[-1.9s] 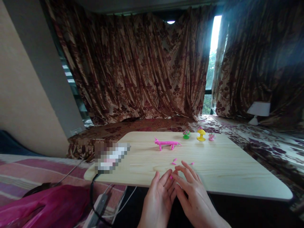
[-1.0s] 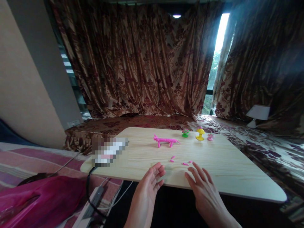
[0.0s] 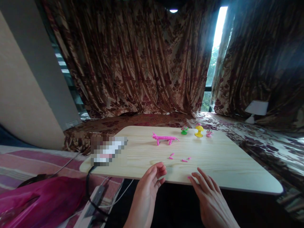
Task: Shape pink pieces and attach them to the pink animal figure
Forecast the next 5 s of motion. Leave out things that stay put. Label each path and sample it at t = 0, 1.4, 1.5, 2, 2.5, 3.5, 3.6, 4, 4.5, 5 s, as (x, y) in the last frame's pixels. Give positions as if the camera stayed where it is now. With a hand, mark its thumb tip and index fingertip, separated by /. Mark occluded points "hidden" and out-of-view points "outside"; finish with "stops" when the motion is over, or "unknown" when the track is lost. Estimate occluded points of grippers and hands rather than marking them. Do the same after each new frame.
small pink clay piece: (184, 161) (184, 161) (184, 161) (178, 168) (171, 179) (170, 181) stops
left hand: (158, 168)/(163, 164) (158, 169)/(162, 168) (158, 169)/(163, 168) (160, 170)/(163, 170) (168, 176)/(174, 181) (171, 180)/(173, 182) stops
right hand: (205, 196)/(188, 177) (198, 162)/(196, 164) (201, 161)/(197, 162) (182, 159)/(181, 163) (173, 176)/(170, 180) (174, 181)/(170, 183) (175, 179)/(172, 183) (174, 184)/(168, 183) (176, 183)/(169, 184) (176, 184)/(170, 183)

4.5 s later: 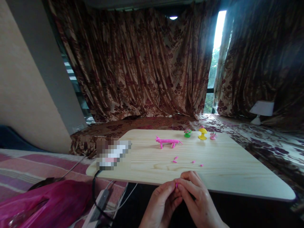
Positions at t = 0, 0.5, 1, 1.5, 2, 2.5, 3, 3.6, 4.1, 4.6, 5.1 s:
small pink clay piece: (177, 185) (177, 186) (178, 186) (178, 186) (178, 186) hidden hidden hidden hidden (192, 178) (191, 174)
left hand: (176, 182)/(179, 184) (176, 184)/(179, 184) (176, 183)/(177, 184) (175, 182)/(177, 186) (175, 181)/(182, 186) (167, 178)/(172, 178) (166, 178)/(171, 177) (169, 179)/(173, 179) stops
right hand: (181, 187)/(174, 187) (181, 188)/(176, 186) (183, 188)/(176, 186) (181, 189)/(178, 192) (182, 187)/(176, 187) (191, 175)/(189, 178) (203, 191)/(189, 182) (207, 200)/(189, 182) (205, 200)/(189, 181) (208, 202)/(191, 180) (205, 191)/(188, 175)

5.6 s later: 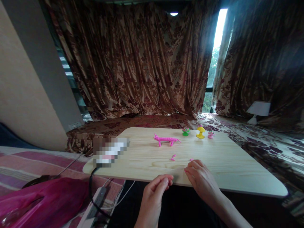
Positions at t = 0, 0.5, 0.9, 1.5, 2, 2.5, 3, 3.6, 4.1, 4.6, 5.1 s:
small pink clay piece: (181, 174) (172, 176) hidden hidden hidden hidden (181, 176) (190, 172) (190, 173) stops
left hand: (168, 179)/(172, 178) (169, 177)/(174, 177) (164, 174)/(173, 172) (163, 173)/(173, 169) (159, 172)/(170, 167) (160, 173)/(172, 169) (164, 175)/(180, 174) (159, 173)/(168, 170) (159, 173)/(168, 171) stops
right hand: (188, 172)/(185, 177) (177, 176)/(170, 177) (176, 187)/(168, 174) (175, 190)/(167, 175) (177, 191)/(168, 174) (177, 193)/(168, 176) (187, 178)/(181, 174) (196, 178)/(189, 178) (206, 188)/(189, 175) (205, 188)/(189, 175) (204, 181)/(189, 171)

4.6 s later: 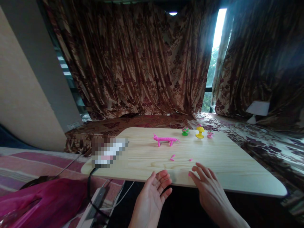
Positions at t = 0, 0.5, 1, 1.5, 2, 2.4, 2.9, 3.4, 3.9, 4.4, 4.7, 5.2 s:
pink clay animal figure: (165, 139) (165, 139) (165, 139) (165, 139) (165, 139) (165, 139) (165, 139) (165, 139) (168, 150) (172, 165) (173, 178) (175, 184)
small pink clay piece: (189, 172) (189, 173) (189, 163) (189, 154) stops
short pink clay roll: (173, 156) (173, 156) (173, 156) (173, 156) (172, 155) (172, 171) (175, 181) (184, 180) (191, 176) (192, 163) (181, 163) (180, 165)
left hand: (157, 173)/(165, 172) (158, 174)/(165, 172) (158, 175)/(165, 173) (157, 175)/(164, 174) (156, 175)/(161, 174) (168, 174)/(172, 176) (173, 180)/(175, 184) (157, 151)/(159, 150) unknown
right hand: (204, 187)/(188, 174) (203, 180)/(187, 169) (190, 165)/(189, 168) (188, 155)/(188, 152) (171, 154)/(170, 149) (174, 170)/(170, 169) (176, 185)/(173, 183) (183, 182)/(182, 185) (190, 179)/(188, 182) (192, 169)/(191, 169) (188, 169)/(184, 166) (187, 170)/(181, 168)

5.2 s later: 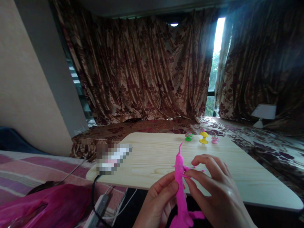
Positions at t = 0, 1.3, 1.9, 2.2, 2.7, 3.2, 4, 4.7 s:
pink clay animal figure: (181, 193) (181, 195) (179, 181) (180, 182) (181, 182) (182, 188) (176, 198) (164, 194)
short pink clay roll: (185, 175) hidden (187, 180) (189, 181) (191, 182) hidden hidden hidden
left hand: (179, 182)/(183, 171) (176, 179)/(182, 175) (179, 187)/(178, 174) (181, 188)/(179, 174) (181, 187)/(179, 176) (177, 183)/(179, 175) (174, 180)/(182, 191) (162, 176)/(165, 178)
right hand: (192, 178)/(186, 176) (193, 181)/(185, 176) (190, 185)/(187, 181) (190, 187)/(185, 181) (188, 186)/(184, 184) (190, 184)/(187, 177) (192, 184)/(185, 187) (199, 167)/(191, 162)

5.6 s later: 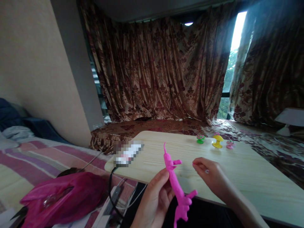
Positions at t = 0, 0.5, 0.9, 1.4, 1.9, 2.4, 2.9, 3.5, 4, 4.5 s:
pink clay animal figure: (177, 187) (187, 187) (188, 187) (189, 187) (189, 187) (190, 190) (192, 191) (187, 200) (189, 202) (187, 197)
short pink clay roll: hidden (191, 181) (189, 179) (189, 178) (190, 177) (190, 180) (193, 180) hidden hidden (189, 170)
left hand: (169, 171)/(173, 168) (180, 178)/(185, 172) (182, 178)/(187, 173) (183, 180)/(187, 174) (185, 181)/(187, 175) (184, 180)/(189, 176) (187, 182)/(189, 177) (185, 182)/(193, 188) (185, 182)/(195, 187) (185, 180)/(194, 188)
right hand: (194, 165)/(192, 167) (195, 183)/(189, 184) (193, 184)/(189, 187) (194, 184)/(189, 185) (193, 183)/(192, 190) (195, 186)/(192, 183) (193, 184)/(193, 190) (202, 192)/(190, 187) (199, 191)/(193, 195) (205, 186)/(192, 181)

